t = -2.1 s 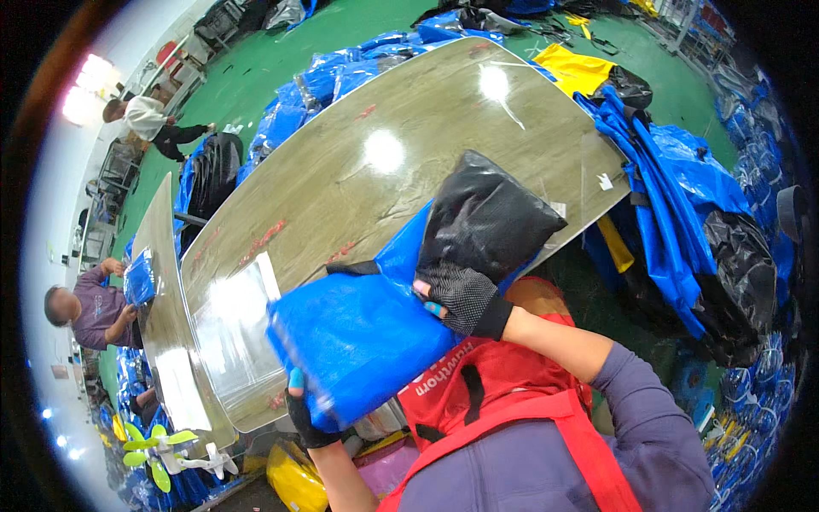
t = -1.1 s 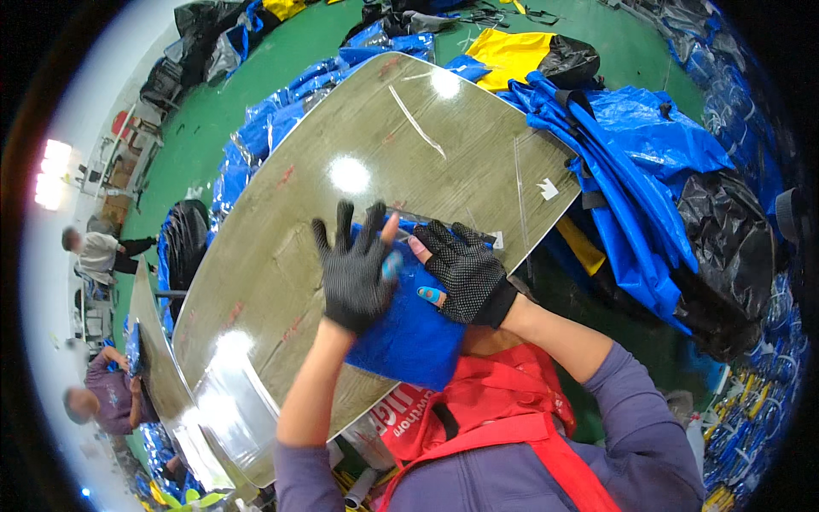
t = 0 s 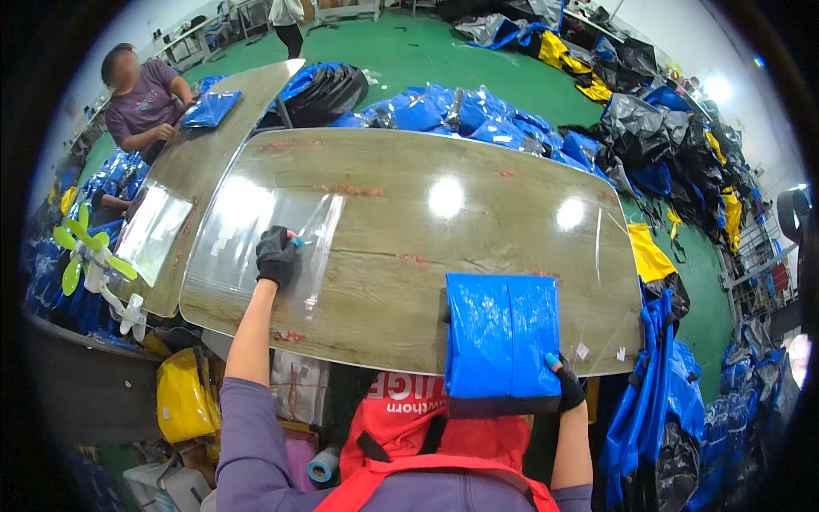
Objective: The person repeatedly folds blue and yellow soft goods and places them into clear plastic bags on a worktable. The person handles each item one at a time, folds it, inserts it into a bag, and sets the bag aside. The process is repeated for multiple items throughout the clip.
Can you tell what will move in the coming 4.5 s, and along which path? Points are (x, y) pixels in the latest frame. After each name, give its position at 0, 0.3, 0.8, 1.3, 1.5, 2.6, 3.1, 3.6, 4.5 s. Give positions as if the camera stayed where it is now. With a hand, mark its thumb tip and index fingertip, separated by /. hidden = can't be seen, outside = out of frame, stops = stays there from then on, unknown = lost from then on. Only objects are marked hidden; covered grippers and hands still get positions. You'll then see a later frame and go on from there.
folded blue and black tarp bag: (502, 343) (507, 343) (441, 394) (438, 395) (444, 390) (440, 388) (436, 400) (431, 401) (461, 410)
clear plastic bag: (266, 250) (424, 335) (461, 293) (486, 277) (495, 277) (494, 285) (490, 287) (498, 298) (514, 317)
left hand: (294, 240)/(292, 238) (429, 304)/(424, 299) (446, 350)/(443, 343) (398, 331)/(380, 296) (416, 316)/(415, 285) (424, 319)/(415, 290) (404, 349)/(397, 327) (396, 352)/(391, 331) (403, 386)/(405, 377)
right hand: (547, 357)/(539, 341) (560, 362)/(559, 339) (504, 372)/(498, 364) (521, 355)/(508, 352) (514, 359)/(512, 370) (517, 365)/(519, 359) (507, 383)/(506, 379) (497, 407)/(498, 396) (508, 412)/(502, 398)

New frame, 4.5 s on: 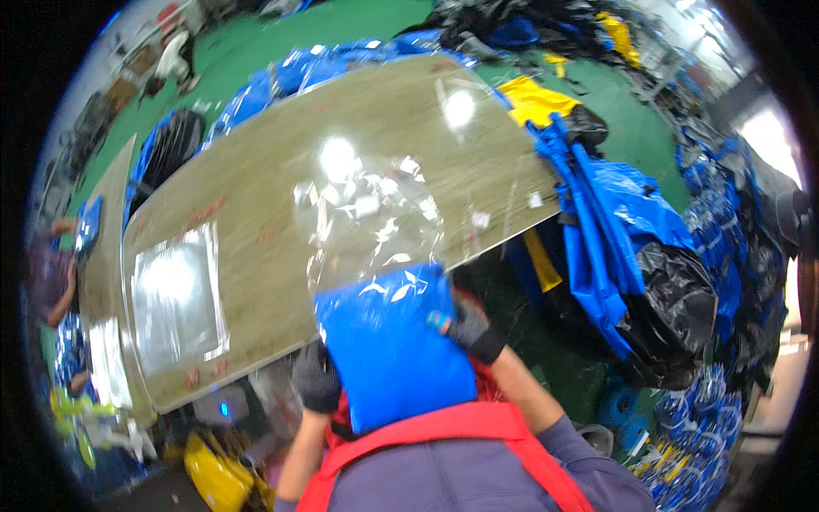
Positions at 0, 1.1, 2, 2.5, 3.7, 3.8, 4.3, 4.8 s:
folded blue and black tarp bag: (394, 346) (385, 330) (387, 350) (368, 355) (389, 360) (398, 359) (390, 360) (390, 350)
clear plastic bag: (371, 230) (362, 242) (344, 283) (345, 293) (379, 330) (393, 335) (386, 351) (390, 356)
left hand: (329, 353)/(328, 344) (353, 352)/(341, 321) (350, 384)/(333, 340) (314, 367)/(315, 336) (328, 348)/(329, 332) (346, 358)/(344, 336) (334, 346)/(338, 340) (362, 384)/(357, 353)
right hand: (437, 324)/(430, 311) (445, 353)/(438, 336) (441, 334)/(419, 301) (419, 324)/(416, 301) (427, 327)/(428, 326) (439, 314)/(432, 303) (434, 322)/(434, 320) (469, 342)/(444, 305)

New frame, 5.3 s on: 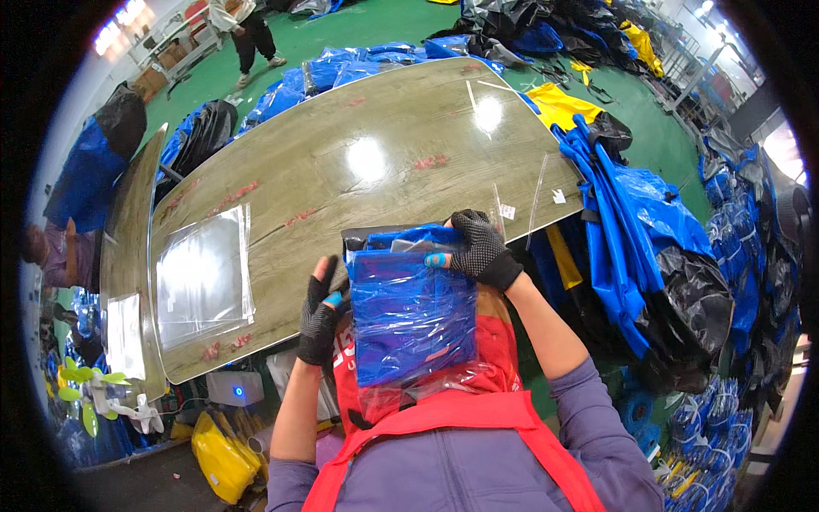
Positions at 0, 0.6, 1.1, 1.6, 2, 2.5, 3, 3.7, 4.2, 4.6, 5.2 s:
folded blue and black tarp bag: (409, 307) (407, 329) (405, 329) (405, 329) (407, 333) (405, 337) (404, 337) (404, 345) (399, 294) (401, 332) (409, 315)
clear plastic bag: (412, 326) (407, 338) (403, 339) (404, 334) (407, 335) (405, 337) (405, 335) (401, 324) (393, 274) (400, 300) (406, 289)
left hand: (345, 289)/(322, 257) (369, 296)/(350, 261) (340, 287)/(345, 281) (332, 275)/(337, 276) (339, 268)/(341, 263) (339, 280)/(346, 277) (333, 272)/(339, 275) (330, 232)/(334, 240) (434, 186)/(420, 119) (345, 269)/(341, 275) (321, 224)/(335, 217)
right hand: (428, 265)/(446, 223) (455, 272)/(460, 240) (463, 290)/(467, 278) (457, 266)/(461, 264) (454, 257)/(449, 230) (443, 277)/(434, 263) (442, 267)/(437, 260) (434, 219)/(430, 235) (364, 182)/(360, 176) (412, 204)/(396, 202) (464, 171)/(466, 163)

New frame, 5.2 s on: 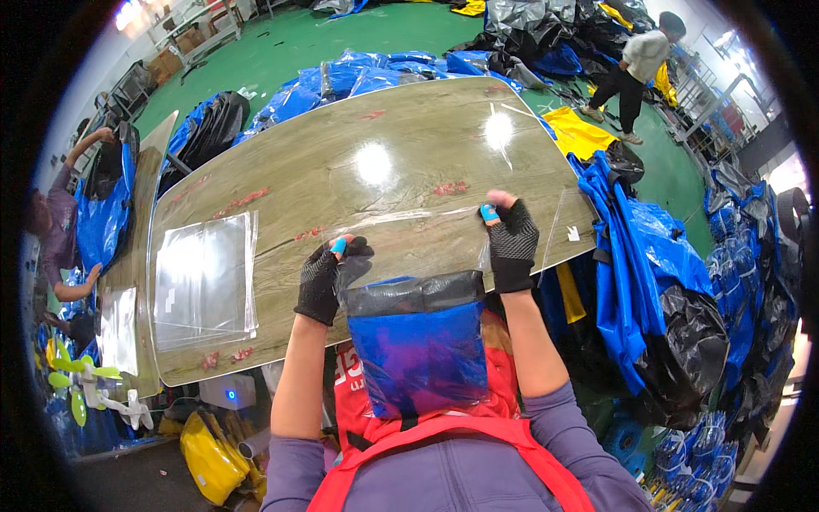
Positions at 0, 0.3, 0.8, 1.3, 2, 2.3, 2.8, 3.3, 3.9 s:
folded blue and black tarp bag: (418, 346) (416, 348) (418, 344) (415, 332) (414, 354) (380, 120) hidden hidden hidden
clear plastic bag: (417, 320) (413, 330) (418, 329) (413, 325) (410, 346) (375, 115) hidden hidden hidden
large blue and black tarp bag: (640, 288) (640, 288) (640, 288) (640, 288) (640, 288) (668, 254) (432, 233) (393, 246) (398, 232)
left hand: (333, 245)/(348, 237) (334, 239)/(348, 237) (340, 254)/(358, 246) (305, 275)/(326, 270) (364, 326)/(360, 297) (299, 151)/(320, 139) (226, 163)/(254, 162) (231, 240)/(223, 232) (424, 283)/(432, 237)
right hand: (487, 205)/(489, 196) (361, 242)/(345, 227) (407, 163)/(409, 165) (494, 253)/(475, 252) (596, 249)/(617, 231) (632, 225)/(636, 211) (446, 360)/(433, 342) (571, 191)/(574, 199) (498, 99)/(504, 95)

